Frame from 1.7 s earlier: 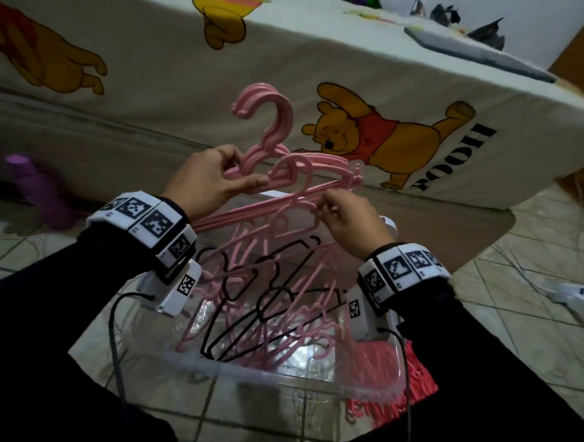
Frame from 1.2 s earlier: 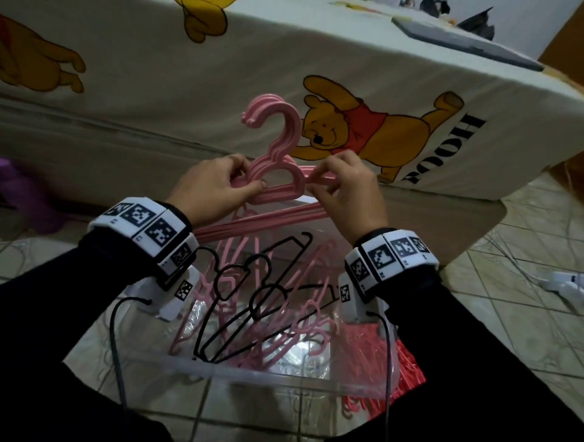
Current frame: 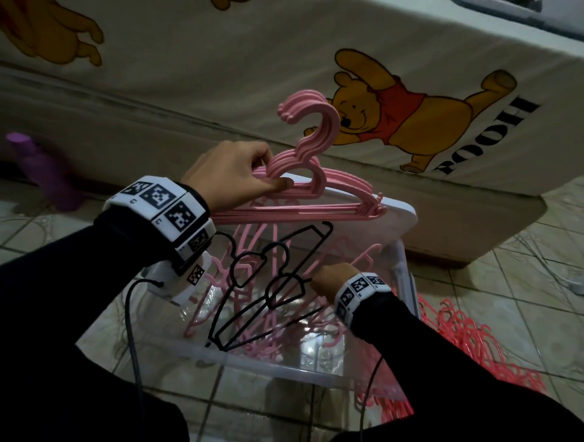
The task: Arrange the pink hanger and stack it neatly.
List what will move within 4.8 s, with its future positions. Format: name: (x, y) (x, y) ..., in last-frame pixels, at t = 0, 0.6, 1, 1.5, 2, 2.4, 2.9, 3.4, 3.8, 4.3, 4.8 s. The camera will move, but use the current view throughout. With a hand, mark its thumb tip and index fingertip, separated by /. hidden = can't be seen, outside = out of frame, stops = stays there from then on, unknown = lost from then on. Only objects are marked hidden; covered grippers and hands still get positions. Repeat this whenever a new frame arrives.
stack of pink hangers: (292, 185) (284, 165) (286, 167) (266, 157) (240, 143) (232, 134) (301, 187) (300, 196) (303, 205) (271, 186) (275, 186)
pink hanger: (319, 296) (329, 303) (328, 298) (310, 261) (289, 261) (332, 248) (325, 205) (309, 202) hidden hidden hidden
left hand: (293, 183)/(269, 179) (284, 160)/(259, 159) (289, 162)/(264, 160) (272, 152)/(243, 152) (245, 137)/(218, 139) (238, 125)/(212, 136) (307, 178)/(281, 185) (299, 185)/(277, 189) (301, 191)/(277, 200) (272, 172)/(246, 173) (274, 172)/(248, 175)
right hand: (326, 288)/(320, 287) (336, 275)/(331, 274) (335, 268)/(328, 268) (342, 247)/(344, 262) (326, 281)/(324, 284) (361, 272)/(355, 270) (340, 242)/(334, 237) (347, 212)/(344, 205) (349, 202)/(336, 180) (343, 227)/(355, 238) (321, 289)/(313, 280)

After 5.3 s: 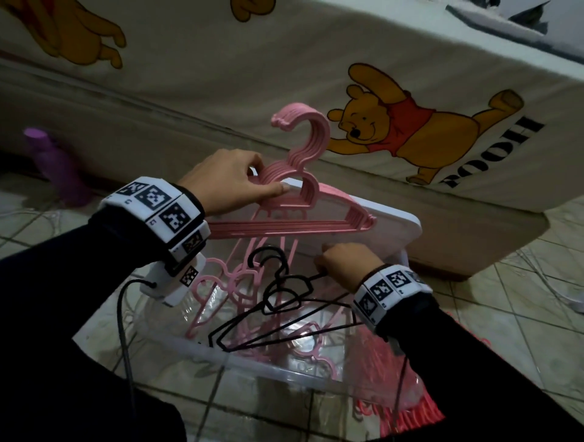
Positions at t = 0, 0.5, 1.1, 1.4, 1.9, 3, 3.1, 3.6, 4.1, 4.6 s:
stack of pink hangers: (286, 197) (302, 211) (294, 217) (298, 215) (296, 200) (297, 206) (293, 203) (290, 200) (290, 196) (302, 183)
black hanger: (285, 293) (310, 223) (297, 222) (304, 218) (302, 202) (301, 210) (296, 207) (295, 203) (294, 199) (306, 184)
black hanger: (285, 312) (285, 312) (285, 312) (283, 309) (276, 313) (306, 213) (300, 210) (294, 204) (291, 199) (307, 186)
pink hanger: hidden (278, 295) (278, 295) (278, 295) (278, 295) (278, 295) (278, 295) (278, 295) (273, 299) (292, 302)
left hand: (290, 186)/(265, 186) (297, 181)/(268, 203) (290, 210)/(277, 197) (298, 205)/(280, 201) (304, 192)/(282, 189) (301, 208)/(281, 192) (295, 204)/(276, 191) (293, 197)/(281, 188) (297, 194)/(281, 182) (305, 173)/(286, 168)
right hand: (325, 267)/(320, 266) (362, 225)/(352, 223) (344, 287)/(341, 283) (320, 314)/(313, 295) (317, 294)/(309, 291) (349, 226)/(363, 230) (341, 245)/(354, 252) (258, 256)/(256, 249) (253, 249)/(249, 249) (319, 264)/(316, 263)

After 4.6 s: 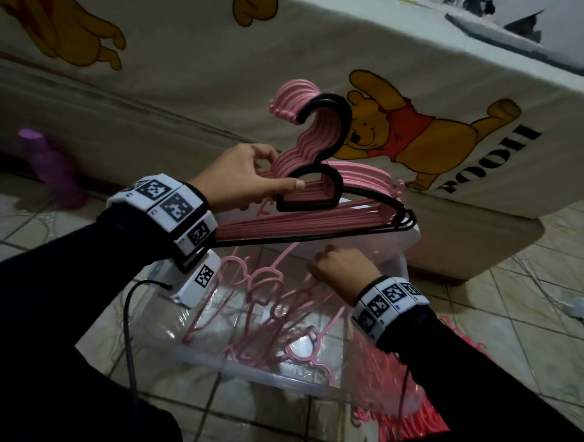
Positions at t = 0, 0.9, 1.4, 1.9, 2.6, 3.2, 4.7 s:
stack of pink hangers: (304, 190) (308, 205) (301, 200) (303, 204) (300, 186) (311, 200) (313, 227)
pink hanger: (292, 308) (321, 210) (313, 205) (313, 208) (313, 190) hidden hidden
pink hanger: (263, 286) (263, 286) (263, 286) (271, 287) (318, 293) (376, 229) (349, 239)
left hand: (308, 179)/(288, 174) (308, 214)/(289, 193) (298, 208)/(286, 190) (298, 209)/(286, 193) (298, 192)/(283, 178) (314, 202)/(297, 189) (278, 224)/(283, 199)
right hand: (318, 269)/(315, 268) (359, 216)/(367, 207) (310, 267)/(302, 261) (274, 261)/(274, 253) (317, 263)/(311, 261) (359, 215)/(355, 209) (360, 230)/(346, 218)

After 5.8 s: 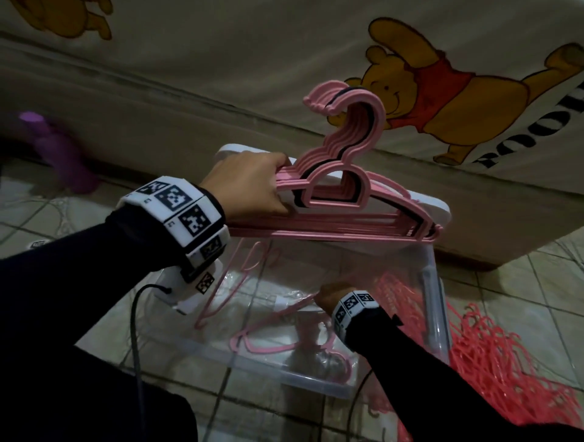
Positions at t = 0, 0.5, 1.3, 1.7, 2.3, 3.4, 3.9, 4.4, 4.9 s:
stack of pink hangers: (328, 191) (333, 184) (322, 170) (329, 184) (311, 166) (326, 173) (328, 166) (329, 175) (331, 186)
pink hanger: (310, 328) (311, 322) (335, 224) (346, 193) (321, 168) hidden hidden hidden hidden
pink hanger: (245, 264) (245, 264) (245, 264) (245, 264) (245, 264) (267, 280) (321, 282) (359, 204) (348, 189)
left hand: (299, 210)/(290, 181) (322, 203)/(292, 167) (320, 194)/(281, 154) (319, 208)/(292, 172) (257, 175)/(272, 148) (269, 179)/(290, 152) (308, 196)/(288, 147) (319, 195)/(289, 150) (297, 195)/(291, 169)
right hand: (319, 304)/(323, 299) (316, 305)/(318, 289) (368, 222)/(368, 218) (384, 188)/(388, 180) (345, 250)/(353, 252) (309, 266)/(308, 263) (370, 245)/(361, 244) (408, 195)/(408, 196) (381, 208)/(399, 150)

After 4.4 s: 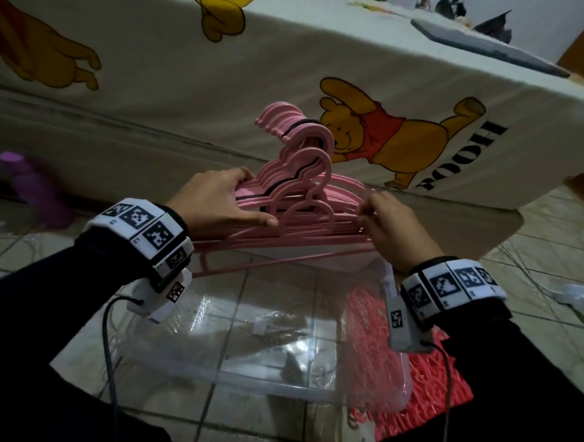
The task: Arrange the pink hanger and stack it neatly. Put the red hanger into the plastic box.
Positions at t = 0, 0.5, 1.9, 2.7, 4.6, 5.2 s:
stack of pink hangers: (292, 202) (294, 211) (279, 305) (275, 320) (279, 317) (274, 315)
pink hanger: (307, 223) (299, 213) hidden hidden hidden hidden
left hand: (282, 219)/(259, 183) (265, 220)/(261, 198) (231, 275)/(237, 276) (249, 288)/(255, 282) (270, 287)/(275, 275) (430, 260)/(404, 264)
right hand: (358, 216)/(358, 216) (338, 228)/(348, 180) (311, 322)/(317, 319) (294, 331)/(298, 327) (308, 309)/(309, 301) (485, 302)/(497, 307)

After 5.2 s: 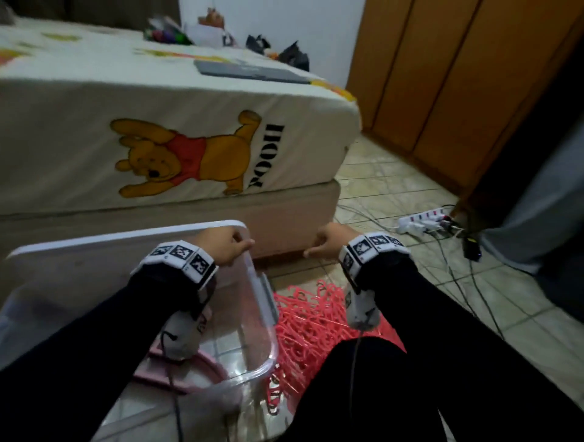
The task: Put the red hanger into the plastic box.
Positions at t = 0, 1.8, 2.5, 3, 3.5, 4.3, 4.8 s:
bunch of red hangers: (319, 328) (341, 332) (338, 333) (337, 333) (334, 326) (345, 294) (352, 231)
left hand: (254, 239)/(241, 251) (324, 352)/(288, 333) (334, 344)/(289, 328) (334, 340)/(301, 324) (335, 334)/(300, 321) (354, 307)/(317, 279) (365, 242)/(309, 214)
right hand: (302, 253)/(317, 253) (355, 356)/(401, 346) (343, 351)/(383, 338) (342, 347)/(372, 328) (339, 341)/(369, 322) (349, 314)/(368, 297) (362, 250)/(385, 223)

